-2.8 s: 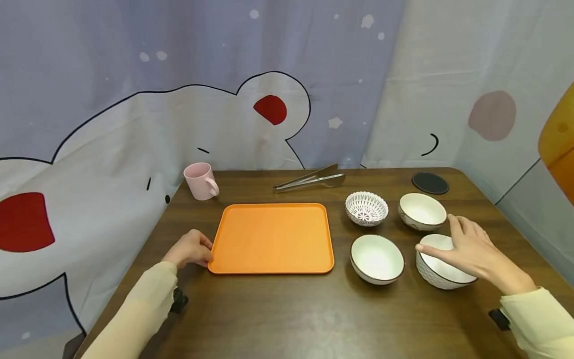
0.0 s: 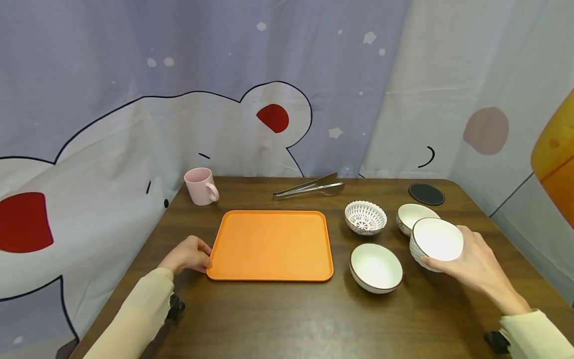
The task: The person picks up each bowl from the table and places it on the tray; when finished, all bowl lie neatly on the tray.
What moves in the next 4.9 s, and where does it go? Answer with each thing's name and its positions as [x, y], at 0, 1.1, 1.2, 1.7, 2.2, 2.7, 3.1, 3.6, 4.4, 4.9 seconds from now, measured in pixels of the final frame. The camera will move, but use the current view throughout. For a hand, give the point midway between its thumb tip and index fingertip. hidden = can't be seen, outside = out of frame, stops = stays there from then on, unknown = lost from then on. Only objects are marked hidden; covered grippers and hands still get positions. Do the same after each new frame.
white textured bowl with dark rim: [437, 244] [414, 231] [411, 231] [395, 221] [377, 217] [359, 213] [345, 211] [326, 207] [295, 209] [279, 211]
right hand: [432, 243] [410, 227] [406, 226] [390, 220] [374, 216] [356, 212] [344, 208] [323, 206] [293, 207] [277, 209]

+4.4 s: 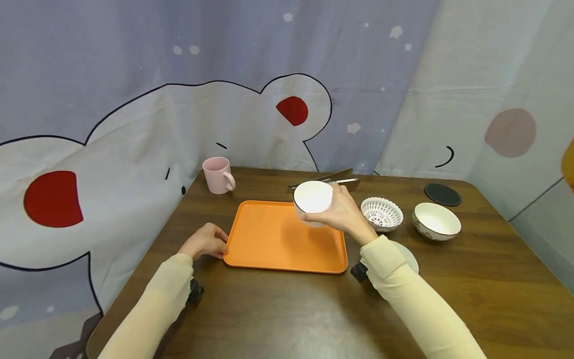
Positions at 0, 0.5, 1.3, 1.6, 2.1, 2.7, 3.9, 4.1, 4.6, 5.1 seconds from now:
white textured bowl with dark rim: [314, 201] [297, 203] [280, 205] [274, 204] [269, 202] [265, 205] stops
right hand: [311, 200] [295, 201] [281, 202] [276, 200] [268, 199] [264, 202] [270, 189] [272, 188] [280, 185] [292, 184]

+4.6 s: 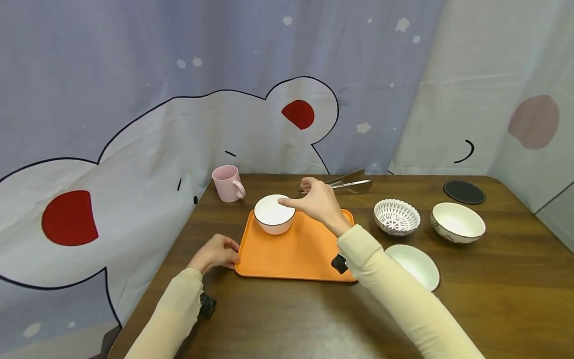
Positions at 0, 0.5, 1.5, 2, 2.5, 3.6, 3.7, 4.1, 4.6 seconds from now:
right hand: [288, 191] [301, 190] [326, 192] [340, 192] [367, 194] [433, 209] [440, 211] [460, 223] [455, 221]

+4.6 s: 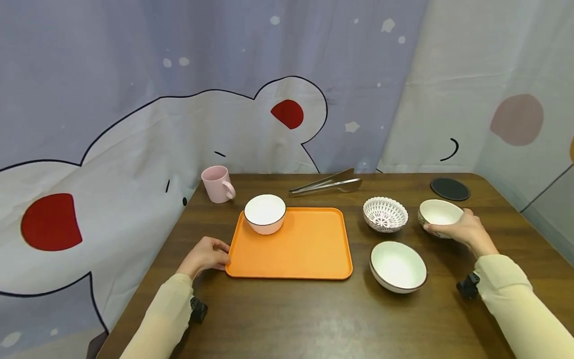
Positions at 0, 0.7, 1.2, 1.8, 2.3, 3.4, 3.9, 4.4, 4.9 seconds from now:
cream bowl with floral pattern: [442, 218] [444, 218] [437, 213] [422, 207] [413, 206] [390, 200] [372, 199] [357, 200] [340, 197]
right hand: [441, 217] [441, 217] [435, 212] [419, 207] [409, 205] [387, 198] [369, 198] [355, 199] [338, 197]

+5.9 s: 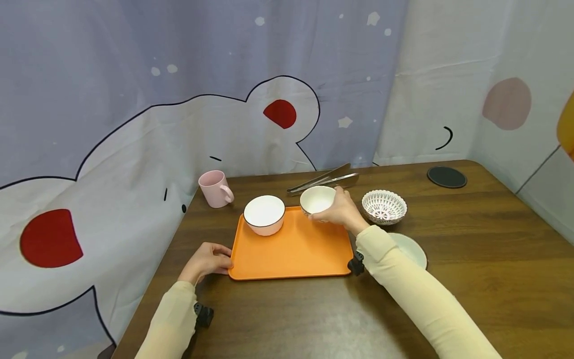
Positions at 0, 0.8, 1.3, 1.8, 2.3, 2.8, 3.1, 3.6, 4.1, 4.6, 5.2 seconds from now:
right hand: [319, 203] [319, 207] [322, 198] [323, 203] [335, 207] [347, 214] [355, 218] [370, 229] [385, 241] [395, 254] [392, 255]

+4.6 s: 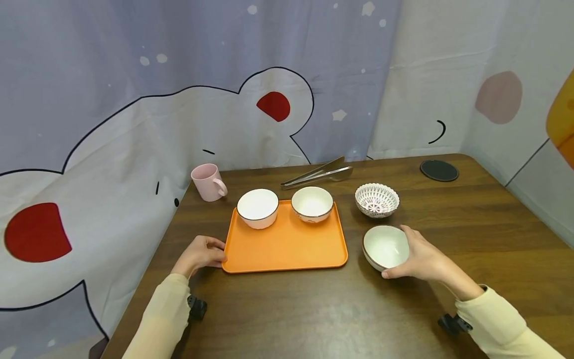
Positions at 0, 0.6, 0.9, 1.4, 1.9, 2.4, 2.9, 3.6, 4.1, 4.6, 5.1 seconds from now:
pale green bowl with dark rim: [388, 249] [387, 250] [386, 247] [378, 244] [367, 240] [352, 239] [339, 239] [318, 237] [299, 235] [286, 238] [273, 240]
right hand: [387, 248] [384, 248] [382, 245] [374, 242] [364, 235] [351, 234] [338, 235] [319, 233] [300, 233] [289, 233] [275, 239]

